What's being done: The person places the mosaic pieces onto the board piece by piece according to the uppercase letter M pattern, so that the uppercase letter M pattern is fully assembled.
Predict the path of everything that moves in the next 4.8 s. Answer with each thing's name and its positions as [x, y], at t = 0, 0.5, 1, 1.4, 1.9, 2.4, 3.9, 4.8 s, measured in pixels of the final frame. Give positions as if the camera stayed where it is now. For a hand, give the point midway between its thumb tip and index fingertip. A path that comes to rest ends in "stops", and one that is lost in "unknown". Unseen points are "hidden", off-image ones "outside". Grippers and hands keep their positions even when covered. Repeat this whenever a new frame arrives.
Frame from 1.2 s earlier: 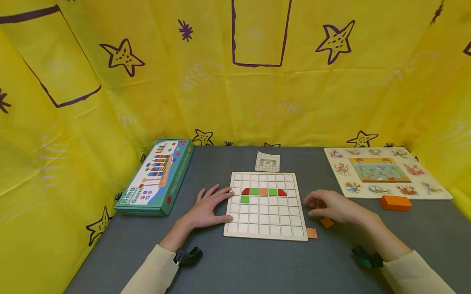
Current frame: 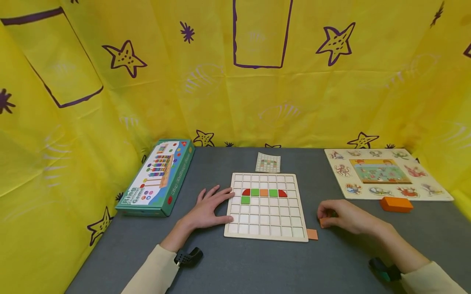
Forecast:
orange square mosaic tile: [323, 222] [310, 213] [283, 205] [266, 200] [249, 204] [244, 207] stops
right hand: [319, 224] [306, 212] [279, 203] [261, 200] [245, 202] [240, 206] [274, 202] [312, 207]

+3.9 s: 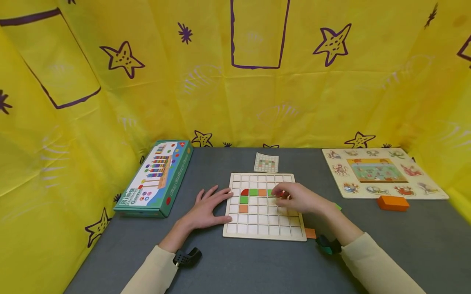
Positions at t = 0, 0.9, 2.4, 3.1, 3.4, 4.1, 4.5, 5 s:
green square mosaic tile: hidden hidden [317, 210] [287, 201] [275, 199] [263, 199] stops
right hand: [272, 201] [309, 206] [314, 210] [284, 199] [272, 197] [259, 198] [259, 200] [270, 199]

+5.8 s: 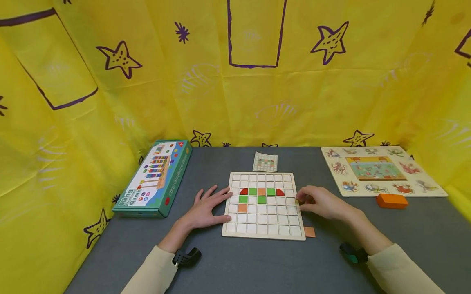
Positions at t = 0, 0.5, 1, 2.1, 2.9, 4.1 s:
green square mosaic tile: hidden hidden [336, 206] [328, 209] [292, 201] [280, 200]
right hand: [296, 206] [319, 203] [332, 207] [324, 209] [290, 200] [283, 202]

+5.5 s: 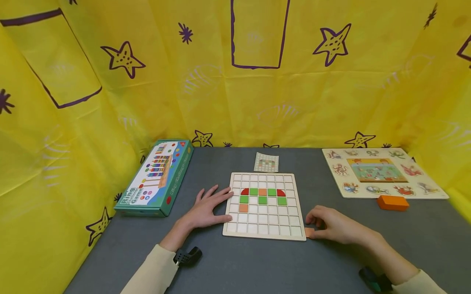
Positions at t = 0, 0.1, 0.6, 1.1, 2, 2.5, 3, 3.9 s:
orange square mosaic tile: [310, 233] [310, 233] [311, 231] [312, 222] [293, 210] [285, 208] stops
right hand: [305, 233] [304, 234] [306, 233] [307, 223] [289, 209] [281, 208] [279, 209] [278, 212]

